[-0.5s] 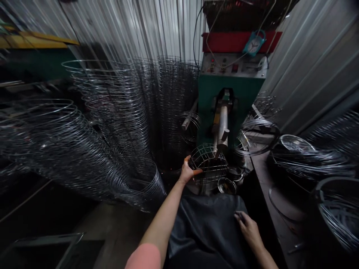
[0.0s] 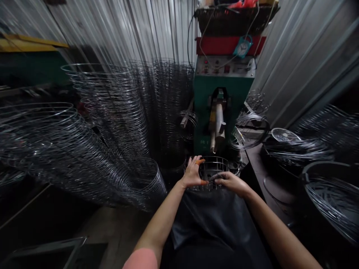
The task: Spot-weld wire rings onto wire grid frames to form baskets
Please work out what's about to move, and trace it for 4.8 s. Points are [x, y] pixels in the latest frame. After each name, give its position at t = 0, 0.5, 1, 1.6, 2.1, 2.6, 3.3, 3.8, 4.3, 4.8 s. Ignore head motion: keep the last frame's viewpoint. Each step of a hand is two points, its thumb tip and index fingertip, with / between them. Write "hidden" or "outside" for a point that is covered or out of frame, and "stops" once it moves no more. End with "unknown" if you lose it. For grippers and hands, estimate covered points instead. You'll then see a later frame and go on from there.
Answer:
round wire basket: [210, 174] [211, 173] [210, 168] [210, 168] [208, 160] [209, 159] [207, 156] [207, 156] [204, 171] [211, 172]
small metal hand tool: [219, 178] [218, 177] [219, 173] [217, 167] [232, 174] [244, 196] [242, 208] [244, 206] [217, 178] [218, 178]
left hand: [207, 184]/[204, 161] [210, 180]/[211, 158] [211, 176]/[211, 155] [211, 169]/[210, 151] [211, 163]/[207, 146] [212, 157]/[208, 141] [197, 163]/[191, 149] [197, 163]/[192, 150] [198, 182]/[197, 158] [205, 181]/[205, 158]
right hand: [214, 180]/[210, 181] [216, 180]/[211, 173] [217, 174]/[212, 174] [216, 167]/[212, 167] [229, 175]/[227, 170] [241, 192]/[241, 191] [237, 206]/[236, 206] [238, 205]/[237, 204] [214, 179]/[211, 182] [215, 181]/[211, 174]

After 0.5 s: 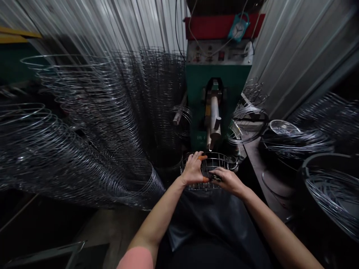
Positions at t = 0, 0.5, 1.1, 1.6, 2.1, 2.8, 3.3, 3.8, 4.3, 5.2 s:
round wire basket: [208, 172] [207, 167] [207, 167] [205, 158] [206, 157] [204, 153] [204, 153] [200, 170] [208, 172] [209, 165]
small metal hand tool: [215, 176] [216, 172] [215, 166] [230, 172] [243, 194] [241, 206] [243, 204] [215, 177] [215, 177] [216, 167]
left hand: [207, 180]/[207, 157] [208, 175]/[207, 153] [208, 168]/[206, 148] [208, 161]/[203, 142] [209, 155]/[204, 138] [193, 162]/[187, 146] [193, 161]/[188, 147] [195, 182]/[192, 157] [202, 181]/[201, 157] [206, 171]/[202, 148]
right hand: [213, 180]/[208, 173] [214, 173]/[209, 174] [213, 166]/[209, 165] [228, 173]/[225, 168] [240, 190]/[239, 188] [236, 204]/[235, 203] [237, 203]/[236, 202] [211, 179]/[208, 181] [212, 181]/[208, 173] [216, 168]/[210, 166]

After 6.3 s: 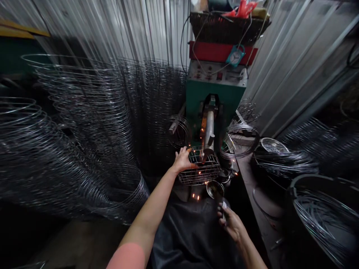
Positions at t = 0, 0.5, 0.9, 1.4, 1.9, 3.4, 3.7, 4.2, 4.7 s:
round wire basket: [199, 167] [198, 164] [196, 166] [202, 186] [203, 183] [200, 167] [200, 164] [198, 163] [197, 184]
small metal hand tool: [224, 211] [231, 213] [230, 223] [207, 187] [208, 189] [222, 191] [230, 211] [238, 204] [219, 199]
left hand: [197, 168]/[192, 148] [186, 172]/[177, 151] [185, 172]/[177, 157] [196, 196]/[194, 170] [197, 191]/[197, 166] [198, 171]/[194, 152] [198, 166]/[195, 149] [191, 172]/[179, 154] [195, 193]/[195, 167]
right hand: [220, 205]/[221, 204] [226, 209]/[225, 207] [224, 221]/[224, 219] [204, 188]/[201, 189] [207, 190]/[199, 188] [220, 191]/[217, 187] [228, 210]/[228, 207] [234, 206]/[233, 201] [213, 203]/[211, 202]

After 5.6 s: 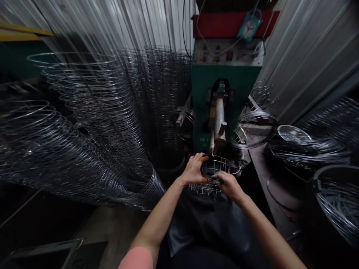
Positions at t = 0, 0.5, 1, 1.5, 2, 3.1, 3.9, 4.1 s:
round wire basket: [209, 175] [209, 173] [208, 168] [208, 158] [212, 171] [211, 168] [212, 190] [197, 185]
small metal hand tool: [217, 179] [218, 172] [219, 166] [231, 199] [236, 216] hidden hidden [245, 152]
left hand: [208, 182]/[208, 157] [209, 176]/[209, 154] [210, 167]/[207, 147] [208, 158]/[203, 140] [209, 172]/[207, 148] [210, 145]/[205, 148] [190, 187]/[196, 189] [142, 201]/[155, 196]
right hand: [217, 181]/[210, 179] [213, 172]/[210, 172] [215, 167]/[213, 160] [226, 198]/[223, 196] [230, 213]/[228, 216] [218, 147]/[218, 151] [219, 157]/[221, 162] [232, 152]/[229, 153]

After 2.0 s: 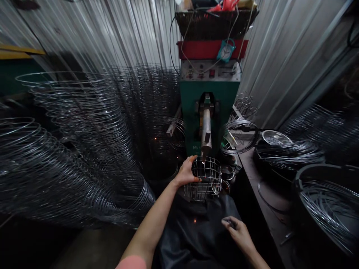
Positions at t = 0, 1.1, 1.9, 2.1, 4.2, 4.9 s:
round wire basket: [203, 179] [202, 176] [201, 198] [184, 194] hidden hidden
small metal hand tool: [229, 223] hidden hidden [228, 159] hidden [243, 173]
left hand: [200, 180]/[197, 156] [200, 153]/[196, 157] [178, 196]/[185, 198] [127, 214]/[141, 208] [187, 166]/[182, 158] [188, 161]/[187, 156]
right hand: [222, 221]/[221, 225] [208, 155]/[208, 159] [207, 164]/[210, 169] [216, 159]/[215, 160] unknown

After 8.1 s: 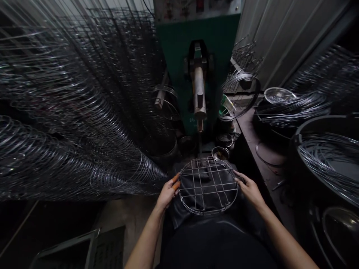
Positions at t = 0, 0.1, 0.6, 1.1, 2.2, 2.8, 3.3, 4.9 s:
small metal hand tool: [240, 178] [239, 178] [237, 178] [241, 192] [244, 172] [240, 178] [240, 181] hidden
wire grid frame: [208, 185] [208, 186] [206, 186] [205, 193] [206, 194] [206, 194] [206, 192] [204, 164]
thin wire ring: [208, 187] [208, 187] [207, 188] [206, 196] [207, 196] [207, 196] [206, 195] hidden
thin wire ring: hidden hidden hidden hidden [147, 163] [204, 190] [206, 191] hidden
left hand: [182, 182]/[180, 174] [181, 182]/[180, 174] [182, 183]/[182, 178] [177, 200]/[178, 180] [110, 186]/[112, 175] [176, 175]/[175, 166] [178, 183]/[176, 172] [170, 82]/[165, 79]
right hand: [235, 178]/[231, 171] [235, 178]/[231, 171] [234, 179]/[229, 171] [236, 192]/[232, 182] [241, 172]/[236, 160] [234, 177]/[231, 167] [235, 180]/[231, 173] unknown

